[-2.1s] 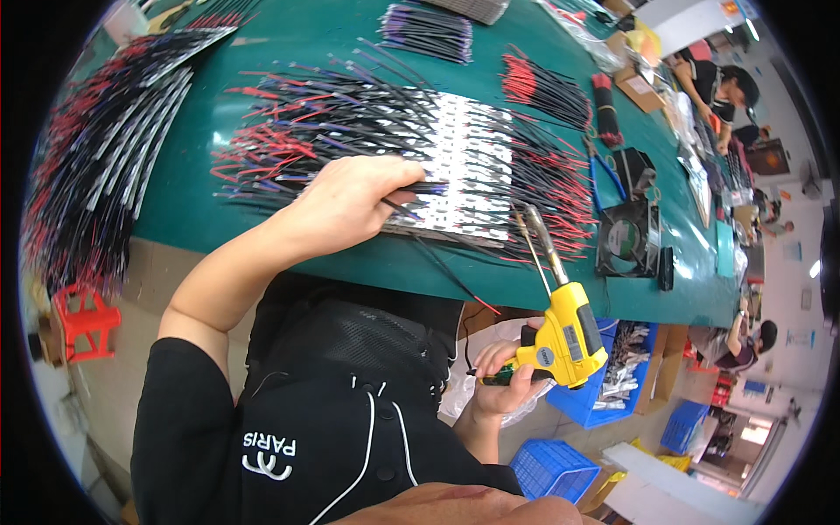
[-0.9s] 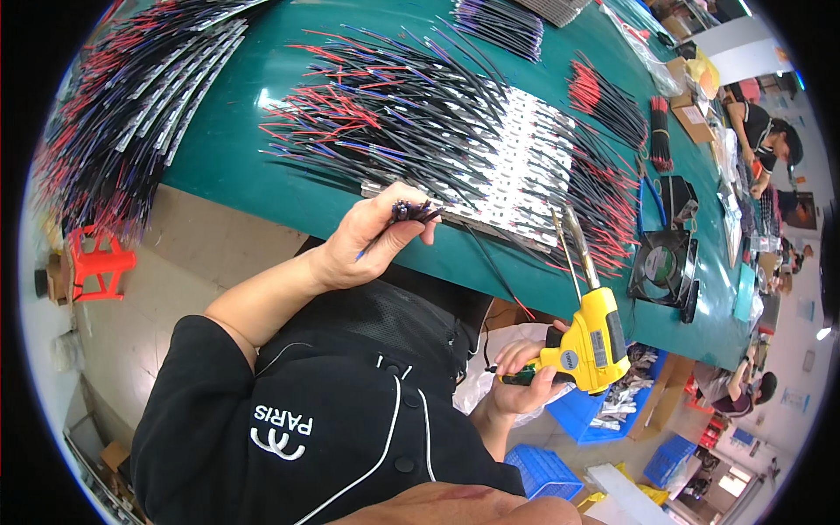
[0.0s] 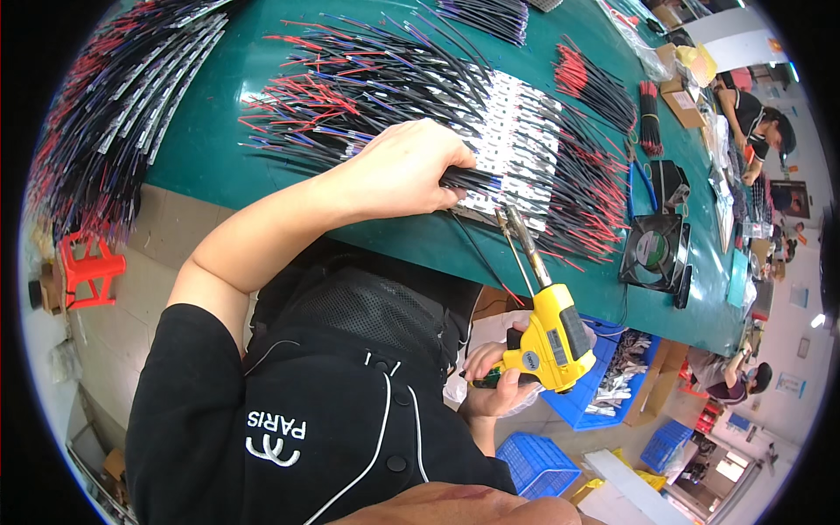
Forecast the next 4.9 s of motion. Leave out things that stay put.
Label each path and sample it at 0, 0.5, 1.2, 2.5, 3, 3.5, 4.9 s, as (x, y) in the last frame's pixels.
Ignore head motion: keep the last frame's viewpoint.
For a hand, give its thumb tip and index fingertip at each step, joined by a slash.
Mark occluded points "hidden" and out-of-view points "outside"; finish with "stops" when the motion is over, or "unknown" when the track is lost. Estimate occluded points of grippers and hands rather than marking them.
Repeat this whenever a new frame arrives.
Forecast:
yellow soldering gun: (553, 337) (541, 329) (536, 326) (543, 333) (557, 335) (591, 334) (625, 359)
bunch of black wires with purple tips: (462, 179) (477, 172) (475, 176) (478, 182) (451, 173) outside hidden
left hand: (457, 192)/(462, 164) (465, 191)/(464, 166) (461, 195)/(460, 170) (458, 199)/(460, 174) (444, 188)/(452, 165) (437, 10)/(438, 2) (525, 118)/(527, 104)
right hand: (513, 368)/(521, 321) (502, 363)/(507, 331) (494, 359)/(509, 322) (502, 365)/(512, 322) (521, 363)/(524, 324) (556, 359)/(557, 319) (598, 377)/(600, 343)

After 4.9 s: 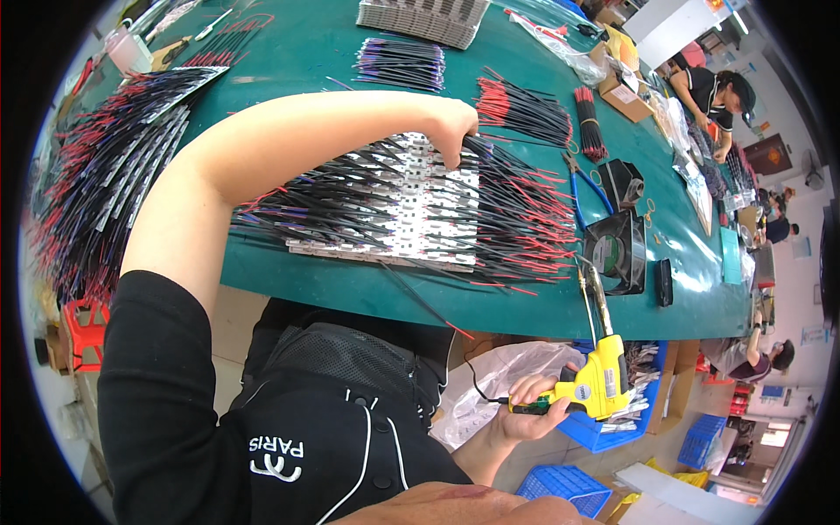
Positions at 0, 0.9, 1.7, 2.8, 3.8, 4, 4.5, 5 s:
yellow soldering gun: (600, 378) (597, 390) (596, 396) (593, 395) (586, 379) (583, 374) (588, 375) (580, 365)
bunch of black wires with purple tips: hidden hidden hidden (327, 107) (235, 92) (421, 251) (456, 243) (292, 187)
left hand: (448, 161)/(450, 147) (450, 196)/(460, 171) (447, 222)/(456, 197) (349, 145)/(348, 140) (238, 104)/(248, 80) (413, 254)/(428, 231) (441, 250)/(461, 228) (318, 191)/(304, 190)
right hand: (571, 402)/(570, 367) (567, 412)/(567, 374) (569, 418)/(572, 379) (559, 417)/(561, 378) (554, 402)/(559, 368) (553, 396)/(555, 361) (556, 396)/(561, 363) (546, 388)/(551, 354)

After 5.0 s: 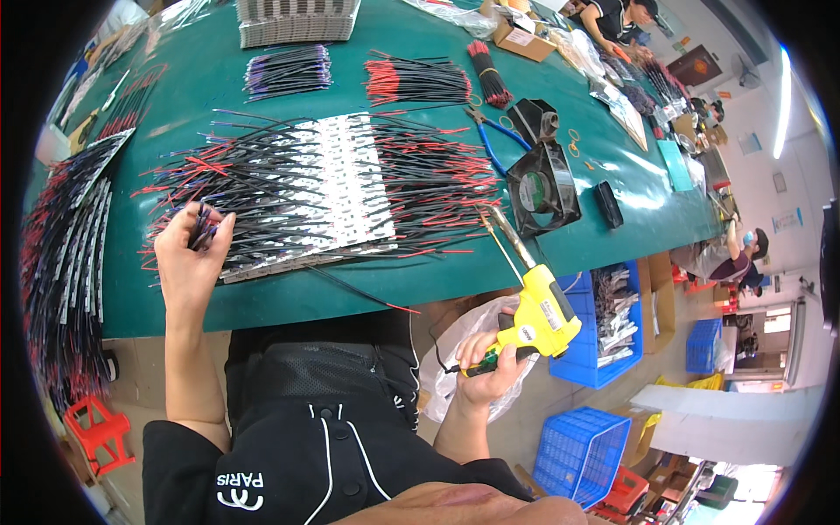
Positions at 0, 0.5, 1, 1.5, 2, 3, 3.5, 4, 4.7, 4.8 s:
yellow soldering gun: (542, 312) (535, 307) (535, 312) (526, 296) (533, 308) (542, 276) (542, 275) (535, 272) (534, 255) (537, 253)
bunch of black wires with purple tips: (203, 226) (145, 236) (293, 131) (297, 138) (349, 110) (255, 51) (302, 47) (325, 106) (265, 66) (269, 49)
left hand: (228, 221)/(215, 225) (162, 210)/(161, 153) (288, 131)/(283, 128) (286, 144)/(290, 124) (326, 111)/(328, 104) (280, 32)/(295, 35) (322, 34)/(309, 34) (332, 107)/(320, 96) (282, 53)/(294, 61) (285, 35)/(294, 43)
right hand: (513, 345)/(508, 310) (505, 342)/(499, 306) (505, 345)/(502, 311) (499, 329)/(493, 295) (500, 342)/(497, 306) (514, 313)/(501, 277) (518, 314)/(503, 278) (505, 316)/(497, 275) (508, 300)/(496, 259) (510, 296)/(496, 256)

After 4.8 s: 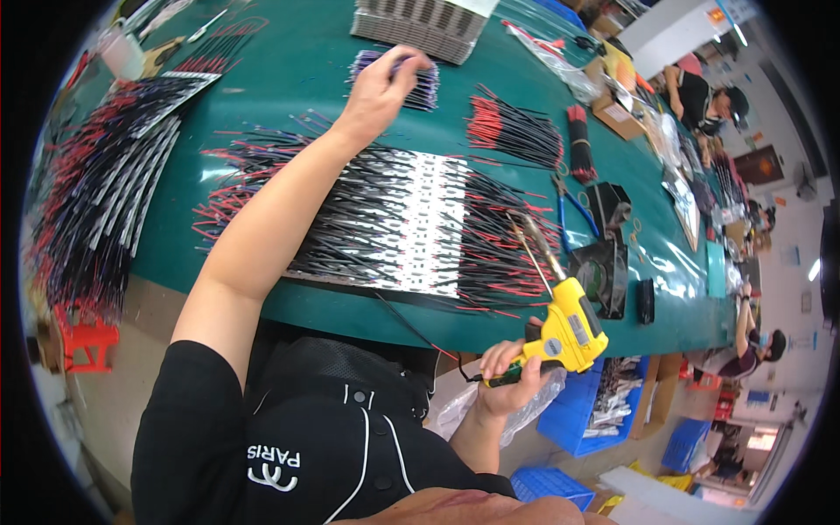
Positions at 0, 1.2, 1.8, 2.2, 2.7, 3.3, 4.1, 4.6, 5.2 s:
yellow soldering gun: (570, 327) (510, 218) (495, 221) (490, 219) (503, 225) (494, 224) (521, 239) (493, 225) (520, 236)
bunch of black wires with purple tips: (398, 67) (411, 141) (413, 147) (414, 149) (414, 147) (414, 147) (400, 84) (413, 144) (409, 134)
left hand: (417, 60)/(422, 69) (410, 149)/(410, 135) (409, 158)/(406, 145) (408, 160)/(406, 148) (410, 158)/(408, 146) (407, 162)/(412, 141) (408, 93)/(399, 84) (403, 154)/(407, 142) (415, 141)/(407, 127)
right hand: (537, 354)/(536, 317) (487, 255)/(483, 230) (472, 260)/(468, 251) (467, 258)/(462, 250) (477, 263)/(476, 242) (471, 263)/(465, 255) (497, 275)/(489, 248) (468, 266)/(464, 255) (491, 276)/(488, 251)

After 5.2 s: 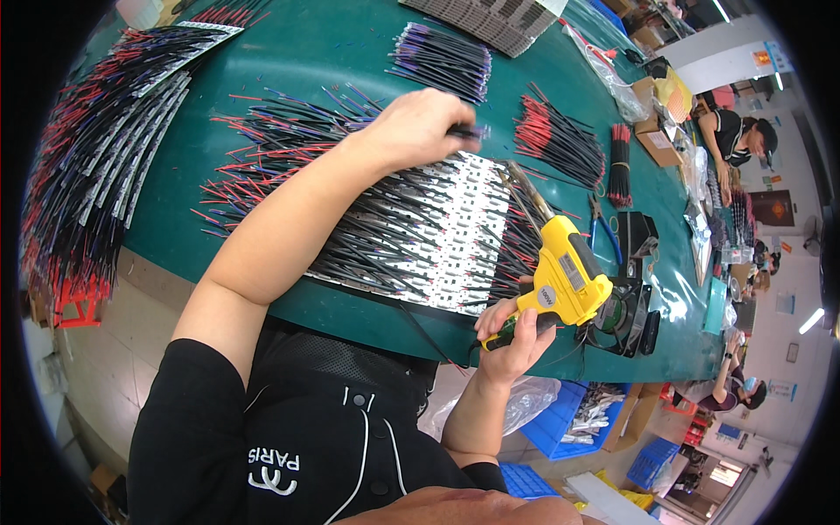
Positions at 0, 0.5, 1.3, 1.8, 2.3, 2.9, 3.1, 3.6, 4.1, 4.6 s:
yellow soldering gun: (564, 270) (561, 281) (539, 268) (529, 262) (545, 275) (532, 269) (541, 273) (538, 268) (546, 272) (536, 264)
bunch of black wires with purple tips: (462, 131) (464, 141) (462, 152) (463, 154) (462, 152) (463, 155) (463, 155) (461, 154) (461, 155) (461, 161)
left hand: (468, 140)/(460, 123) (461, 154)/(463, 138) (452, 170)/(453, 156) (454, 169)/(456, 151) (454, 167)/(458, 149) (451, 170)/(460, 152) stops
right hand: (529, 308)/(527, 277) (531, 318)/(523, 283) (509, 306)/(502, 288) (495, 303)/(492, 286) (512, 312)/(512, 282) (497, 310)/(499, 292) (508, 311)/(505, 286) (506, 307)/(502, 288) (511, 310)/(507, 283) (504, 304)/(498, 288)

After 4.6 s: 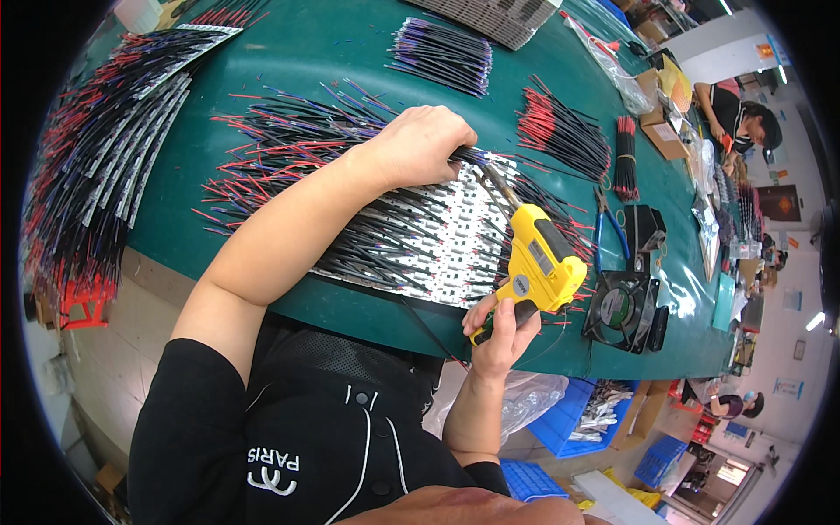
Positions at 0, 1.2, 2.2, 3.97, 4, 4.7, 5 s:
yellow soldering gun: (541, 259) (575, 289) (545, 284) (534, 288) (537, 289) (556, 303) (553, 310)
bunch of black wires with purple tips: (463, 155) (467, 34) (461, 152) (464, 163) (464, 162) (462, 70) (452, 171)
left hand: (451, 166)/(462, 144) (483, 41)/(466, 23) (448, 175)/(445, 164) (448, 183)/(445, 172) (447, 183)/(444, 172) (454, 90)/(454, 78) (458, 180)/(457, 166)
right hand: (508, 300)/(502, 283) (539, 326)/(535, 298) (512, 322)/(511, 289) (500, 325)/(500, 295) (501, 325)/(501, 293) (522, 339)/(521, 299) (521, 345)/(520, 304)

